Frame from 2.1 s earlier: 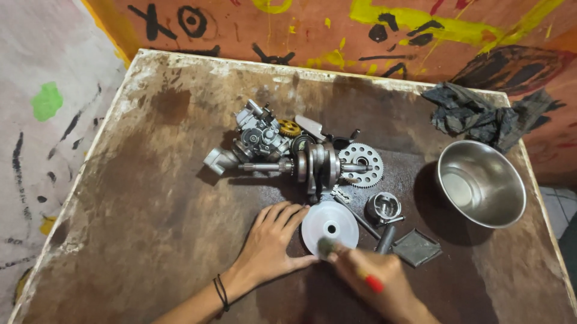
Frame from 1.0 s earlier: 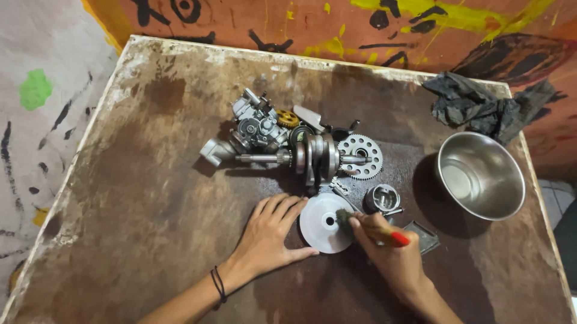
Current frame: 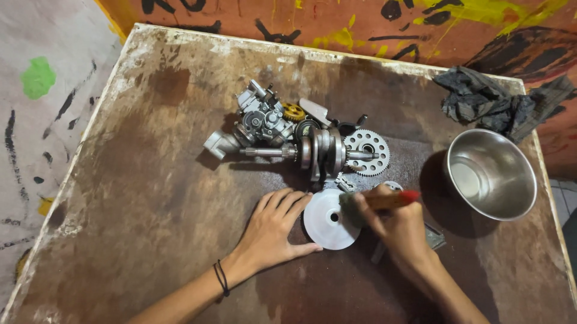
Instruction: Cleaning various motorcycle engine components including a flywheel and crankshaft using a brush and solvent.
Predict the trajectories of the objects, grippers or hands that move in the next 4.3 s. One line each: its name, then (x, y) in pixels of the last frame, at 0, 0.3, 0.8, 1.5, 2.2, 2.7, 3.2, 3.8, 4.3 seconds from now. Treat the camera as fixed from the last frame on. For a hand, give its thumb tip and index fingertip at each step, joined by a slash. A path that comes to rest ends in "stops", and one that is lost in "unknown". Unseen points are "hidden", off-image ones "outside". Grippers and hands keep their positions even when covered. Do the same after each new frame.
yellow paintbrush with red tip: (379, 201) (363, 182) (339, 195) (351, 233) (355, 233) (361, 240) (364, 249) (366, 244) (368, 228)
right hand: (359, 204)/(362, 203) (346, 192)/(354, 190) (326, 199)/(338, 197) (338, 232)/(327, 217) (329, 236)/(327, 227) (336, 235)/(334, 232) (341, 240)/(338, 237) (346, 233)/(340, 228) (348, 227)/(343, 220)

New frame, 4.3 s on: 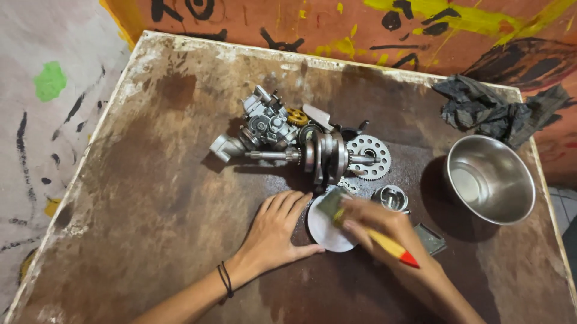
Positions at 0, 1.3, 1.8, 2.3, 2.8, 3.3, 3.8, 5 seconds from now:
yellow paintbrush with red tip: (370, 232) (555, 183) (360, 244) (373, 224) (379, 224) (363, 239) (382, 185) (334, 232)
left hand: (319, 250)/(306, 194) (331, 258)/(340, 234) (327, 254)/(327, 200) (329, 258)/(325, 201) (328, 255)/(325, 200) (327, 255)/(323, 201) (329, 258)/(324, 201) (331, 252)/(310, 191)
right hand: (350, 231)/(345, 224) (505, 175)/(510, 163) (339, 245)/(337, 237) (345, 234)/(343, 223) (352, 224)/(352, 215) (339, 241)/(338, 230) (355, 199)/(359, 195) (337, 225)/(323, 205)

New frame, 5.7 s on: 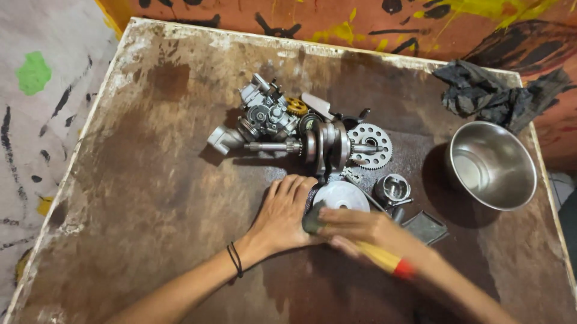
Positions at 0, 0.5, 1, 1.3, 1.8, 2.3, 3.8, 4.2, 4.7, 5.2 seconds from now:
yellow paintbrush with red tip: (361, 246) (362, 248) (369, 234) (368, 244) (376, 218) (383, 236) (366, 259) (385, 232) (376, 261) (382, 256)
left hand: (326, 241)/(312, 180) (330, 243)/(312, 180) (331, 244)/(314, 179) (331, 241)/(315, 180) (331, 242)/(315, 179) (330, 241)/(315, 178) (331, 243)/(317, 181) (330, 243)/(323, 185) (329, 241)/(329, 192) (327, 237)/(328, 191)
right hand: (339, 235)/(328, 225) (341, 232)/(333, 228) (344, 223)/(336, 216) (344, 232)/(334, 221) (351, 215)/(342, 205) (357, 221)/(346, 211) (346, 242)/(337, 235) (362, 220)/(352, 213) (356, 243)/(346, 237) (360, 242)/(350, 233)

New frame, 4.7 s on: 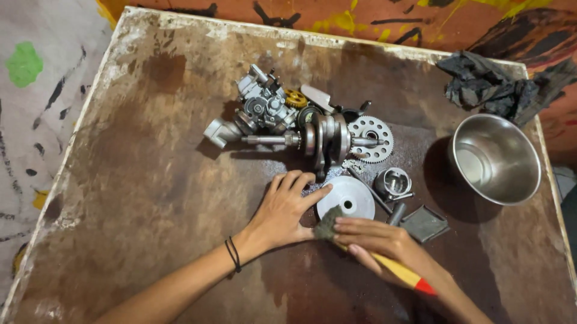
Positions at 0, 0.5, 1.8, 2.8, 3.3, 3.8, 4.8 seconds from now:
yellow paintbrush with red tip: (375, 256) (381, 251) (379, 235) (399, 179) (364, 189) (350, 208) (379, 207)
left hand: (328, 235)/(329, 185) (326, 230)/(327, 184) (333, 230)/(338, 195) (334, 231)/(336, 198) (332, 233)/(327, 211) (334, 241)/(336, 234) (348, 262)/(336, 246)
right hand: (356, 237)/(345, 231) (360, 236)/(349, 227) (361, 226)/(361, 222) (372, 172)/(374, 178) (347, 179)/(358, 187) (338, 190)/(345, 190) (355, 207)/(347, 198)

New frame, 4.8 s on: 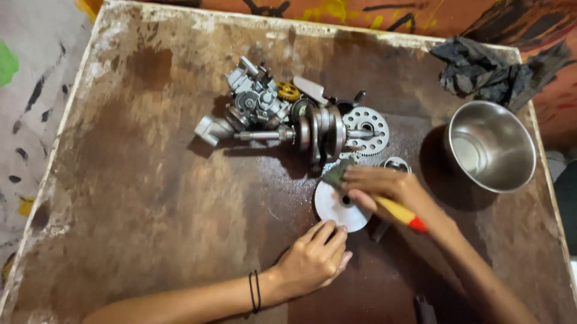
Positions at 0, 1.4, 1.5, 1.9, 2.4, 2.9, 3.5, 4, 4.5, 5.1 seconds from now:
yellow paintbrush with red tip: (377, 200) (396, 231) (404, 217) (389, 246) (391, 213) (388, 277) (384, 282) (390, 266) (401, 246) (400, 243)
left hand: (347, 256)/(335, 240) (347, 258)/(337, 239) (345, 255)/(338, 236) (330, 237)/(324, 226) (343, 234)/(346, 173) (338, 236)/(341, 175) (336, 239)/(340, 175) (333, 239)/(354, 192) (340, 237)/(348, 180) (342, 237)/(346, 190)
right hand: (352, 201)/(344, 192) (368, 219)/(359, 210) (375, 215)/(365, 206) (370, 242)/(362, 226) (369, 211)/(365, 188) (360, 256)/(358, 235) (364, 248)/(357, 240) (367, 243)/(359, 236) (377, 229)/(371, 223) (377, 222)/(372, 213)

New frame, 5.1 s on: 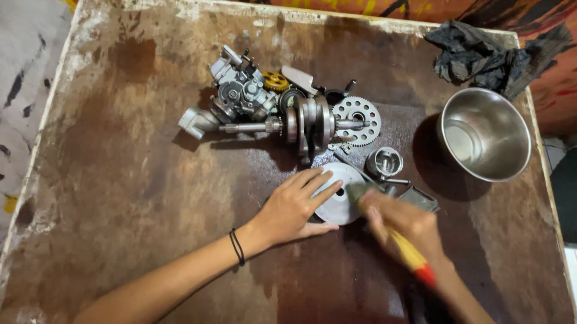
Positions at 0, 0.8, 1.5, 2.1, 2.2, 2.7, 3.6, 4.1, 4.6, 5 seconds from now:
yellow paintbrush with red tip: (392, 235) (387, 240) (392, 238) (396, 212) (384, 227) (392, 193) (390, 188) (342, 229) (365, 192) (338, 227)
round silver pulley disc: (339, 193) (341, 195) (340, 187) (338, 182) stops
left hand: (334, 230)/(338, 183) (334, 229)/(335, 187) (332, 223)/(334, 182) (330, 218)/(335, 179) (329, 217)/(335, 179) (327, 217)/(332, 179) (329, 218)/(332, 164) (328, 220)/(330, 164) (327, 219)/(330, 159) (327, 223)/(328, 159)
right hand: (369, 214)/(364, 206) (365, 213)/(364, 206) (359, 227)/(360, 224) (364, 200)/(363, 194) (356, 212)/(356, 206) (362, 180)/(361, 179) (353, 182)/(355, 183) (324, 219)/(332, 218) (336, 195)/(341, 197) (319, 216)/(337, 218)

